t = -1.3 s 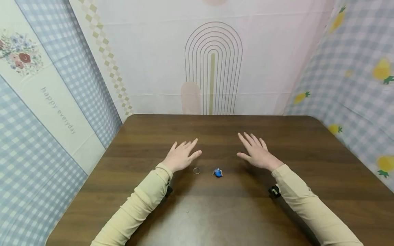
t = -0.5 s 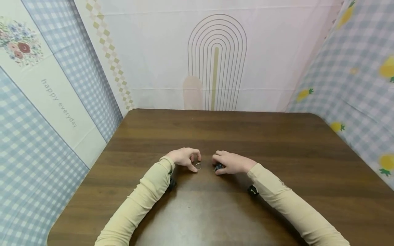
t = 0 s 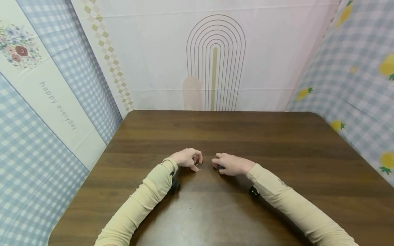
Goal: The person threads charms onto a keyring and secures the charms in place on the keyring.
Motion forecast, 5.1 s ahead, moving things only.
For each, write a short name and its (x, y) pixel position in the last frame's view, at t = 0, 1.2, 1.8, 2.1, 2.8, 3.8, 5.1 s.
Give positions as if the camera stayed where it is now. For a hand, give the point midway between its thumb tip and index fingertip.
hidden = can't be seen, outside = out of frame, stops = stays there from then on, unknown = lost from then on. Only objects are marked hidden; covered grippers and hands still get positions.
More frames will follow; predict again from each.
metal split keyring: (199, 166) (207, 154) (205, 144) (206, 145) (207, 144) (207, 150) (208, 142)
small blue charm: (220, 167) (225, 157) (219, 155) stops
left hand: (201, 167) (208, 153) (209, 144) (209, 143) (208, 142) (210, 148) (209, 141)
right hand: (220, 169) (222, 152) (215, 148) stops

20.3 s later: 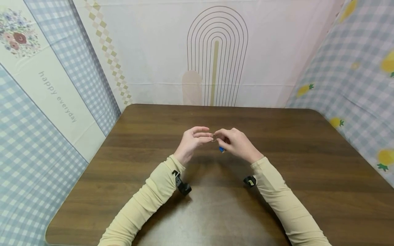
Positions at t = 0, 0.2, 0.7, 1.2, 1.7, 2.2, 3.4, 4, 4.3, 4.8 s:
left hand: (212, 134) (213, 135) (213, 136) (214, 137) (213, 136) (213, 136) (214, 137) (214, 138) (213, 139) (211, 142)
right hand: (217, 138) (218, 138) (218, 139) (217, 139) (217, 140) (217, 140) (218, 140) (218, 141) (215, 146) (218, 149)

